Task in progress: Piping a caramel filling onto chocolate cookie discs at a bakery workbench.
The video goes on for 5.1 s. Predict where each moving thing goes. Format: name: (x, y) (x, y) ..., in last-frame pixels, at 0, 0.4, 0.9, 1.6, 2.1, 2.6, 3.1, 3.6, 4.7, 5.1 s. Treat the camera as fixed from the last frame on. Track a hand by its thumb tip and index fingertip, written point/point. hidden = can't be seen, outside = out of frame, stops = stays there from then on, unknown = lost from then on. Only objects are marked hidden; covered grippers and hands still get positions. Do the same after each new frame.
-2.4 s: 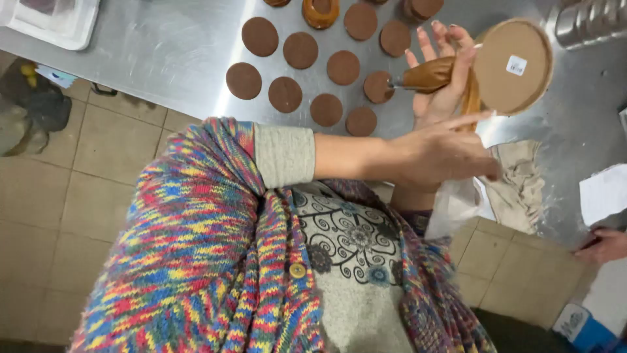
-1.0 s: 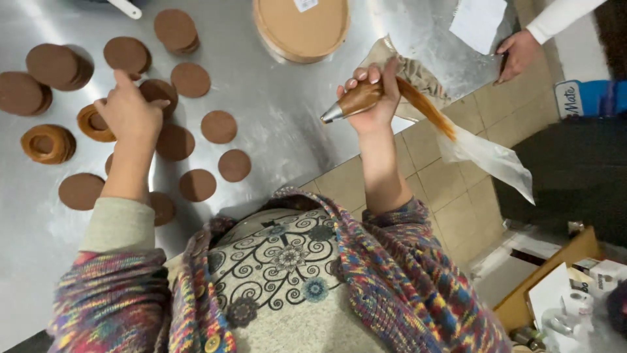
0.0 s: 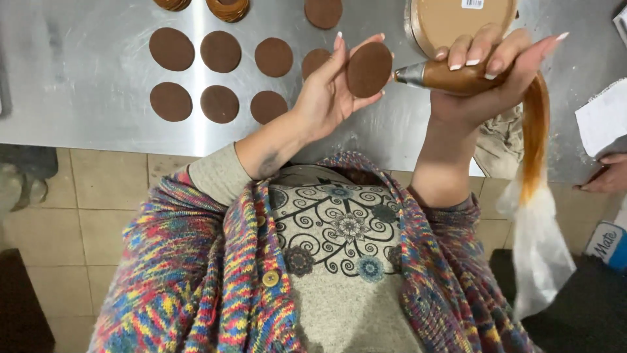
piping bag of caramel with metal nozzle: (485, 76) (483, 76) (487, 82) (486, 81) (483, 77) (473, 81) (466, 91) (464, 98) (486, 86) (493, 79)
round chocolate cookie disc: (369, 70) (379, 71) (387, 74) (388, 77) (388, 79) (388, 78) (389, 70) (388, 62) (391, 70) (392, 76)
left hand: (337, 39)/(382, 36) (356, 52)/(388, 41) (367, 58)/(397, 45) (368, 60)/(398, 49) (368, 57)/(401, 51) (366, 55)/(402, 51) (361, 48)/(395, 44) (355, 42)/(391, 32) (353, 40)/(402, 42) (359, 46)/(402, 47)
right hand: (558, 48)/(498, 69) (552, 63)/(495, 70) (552, 68)/(496, 74) (555, 63)/(495, 74) (551, 58)/(489, 73) (537, 53)/(474, 81) (523, 60)/(464, 98) (515, 66)/(463, 103) (554, 57)/(498, 87) (564, 49)/(504, 84)

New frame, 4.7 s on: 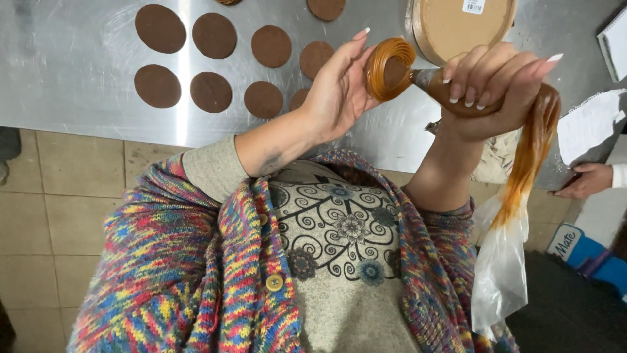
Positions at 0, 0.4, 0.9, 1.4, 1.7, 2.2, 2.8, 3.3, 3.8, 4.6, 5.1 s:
piping bag of caramel with metal nozzle: (485, 94) (492, 87) (485, 84) (470, 97) (463, 108) (467, 113) (484, 99) (487, 85) (531, 97) (514, 129) (458, 96)
round chocolate cookie disc: (391, 70) (392, 76) (392, 82) (391, 78) (390, 72) (388, 69) (388, 78) (392, 87) (362, 72) (297, 3) outside
left hand: (355, 36)/(403, 42) (361, 43)/(403, 47) (369, 47)/(405, 54) (364, 43)/(405, 51) (360, 37)/(402, 48) (353, 35)/(398, 42) (357, 42)/(396, 51) (369, 48)/(405, 59) (335, 37)/(369, 45) outside (355, 86)/(358, 22)
right hand: (553, 70)/(496, 96) (563, 63)/(502, 93) (553, 51)/(493, 86) (529, 67)/(473, 101) (514, 77)/(465, 115) (511, 88)/(468, 119) (541, 72)/(496, 100) (544, 47)/(492, 92) (626, 69)/(567, 99) (584, 108)/(524, 138) (467, 54)/(452, 86)

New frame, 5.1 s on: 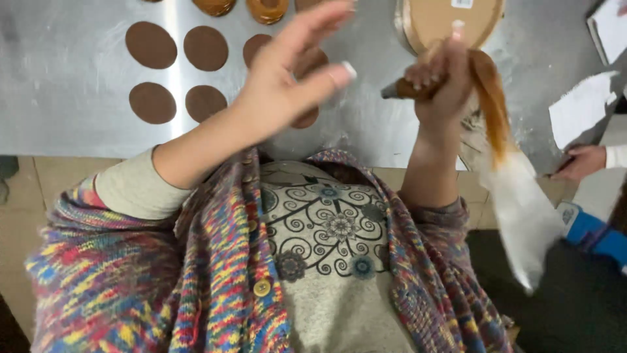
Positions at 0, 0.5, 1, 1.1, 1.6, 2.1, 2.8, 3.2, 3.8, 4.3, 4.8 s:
piping bag of caramel with metal nozzle: (449, 80) (454, 81) (506, 84) (490, 78) (463, 84) (456, 88) (450, 73) (525, 77) outside outside (604, 37)
left hand: (341, 78)/(339, 11) (524, 101)/(561, 51) (499, 159)/(533, 152) (497, 151)/(513, 140) (463, 163)/(488, 161) (451, 184)/(468, 181) (409, 183)/(409, 176) (492, 180)/(478, 162) outside/(609, 103) (603, 117)/(602, 101) (589, 122)/(584, 105)
right hand: (456, 37)/(443, 71) (439, 60)/(480, 24) (476, 78)/(497, 66) (482, 41)/(489, 59) (467, 33)/(465, 58) (447, 27)/(446, 48) (444, 14)/(441, 29) (506, 30)/(502, 42) (595, 48)/(604, 51) (612, 21)/(618, 43) (594, 4)/(584, 27)

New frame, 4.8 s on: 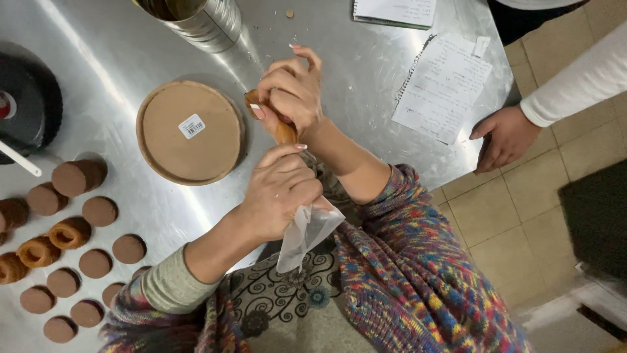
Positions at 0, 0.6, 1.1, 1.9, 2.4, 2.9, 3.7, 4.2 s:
piping bag of caramel with metal nozzle: (281, 123) (288, 121) (294, 115) (326, 84) (325, 139) (300, 170) (201, 196) (115, 240)
round chocolate cookie disc: (100, 211) (100, 211) (100, 211) (100, 211) (100, 211) (124, 172) (123, 214) (98, 255)
left hand: (329, 208)/(307, 198) (334, 224)/(307, 219) (341, 242)/(315, 234) (292, 217)/(281, 186) (155, 206)/(139, 194) (140, 173)/(122, 168) (121, 209)/(127, 195) (76, 245)/(104, 220)
right hand: (252, 102)/(276, 111) (259, 87)/(276, 95) (271, 70)/(281, 82) (329, 50)/(314, 71) (348, 112)/(330, 145) (311, 140)/(304, 176) (192, 161)/(205, 201) (92, 228)/(128, 243)

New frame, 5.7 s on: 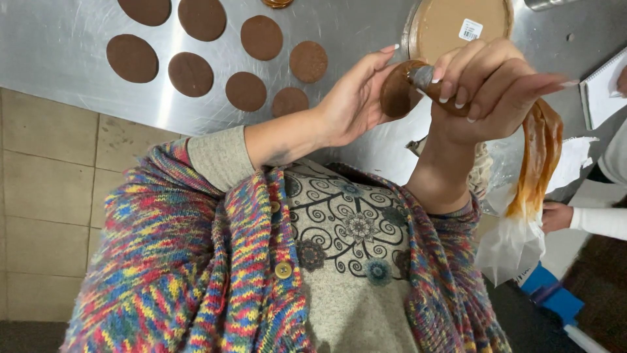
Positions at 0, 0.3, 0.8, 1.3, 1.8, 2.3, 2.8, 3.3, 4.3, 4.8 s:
piping bag of caramel with metal nozzle: (485, 96) (469, 104) (466, 117) (483, 118) (503, 102) (513, 91) (497, 95) (489, 104) (502, 102) (493, 109)
round chocolate cookie disc: (403, 90) (403, 88) (410, 75) (412, 73) (412, 81) (414, 87) (413, 86) (417, 79) stops
left hand: (382, 50)/(429, 66) (384, 48)/(432, 65) (379, 39)/(431, 52) (382, 33)/(436, 45) (382, 38)/(436, 53) (388, 44)/(439, 59) (391, 42)/(443, 60) (394, 36)/(443, 52) (400, 36)/(451, 49) (399, 37)/(447, 49)
right hand: (568, 93)/(482, 111) (555, 97)/(470, 119) (542, 116)/(464, 138) (559, 117)/(480, 135) (587, 110)/(500, 120) (598, 99)/(508, 109) (583, 104)/(489, 116) (573, 117)/(486, 121) (585, 105)/(504, 106) (545, 107)/(486, 113)

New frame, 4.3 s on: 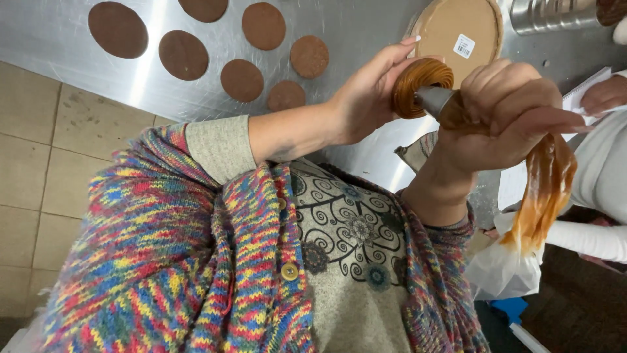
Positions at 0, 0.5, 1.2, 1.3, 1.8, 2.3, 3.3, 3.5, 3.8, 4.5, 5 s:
piping bag of caramel with metal nozzle: (500, 118) (492, 123) (500, 124) (501, 125) (506, 134) (505, 138) (514, 154) (514, 154) (519, 152) (530, 148) (554, 157)
round chocolate cookie disc: (421, 87) (421, 85) (421, 83) (422, 84) (427, 88) (429, 90) (431, 95) (430, 94) (432, 95) (432, 100) (393, 81)
left hand: (406, 42)/(451, 61) (405, 42)/(448, 60) (403, 42)/(446, 54) (403, 42)/(446, 53) (409, 47)/(453, 59) (413, 52)/(455, 61) (412, 51)/(458, 63) (413, 49)/(458, 64) (415, 49)/(460, 70) (422, 50)/(464, 79) (383, 34)/(414, 61)
right hand: (577, 129)/(500, 122) (543, 127)/(483, 126) (561, 122)/(496, 119) (573, 126)/(499, 122) (591, 142)/(517, 121) (583, 155)/(504, 138) (583, 177)/(514, 156) (584, 173)/(516, 155) (590, 168)/(520, 150) (595, 166)/(530, 147) (623, 178)/(558, 156)

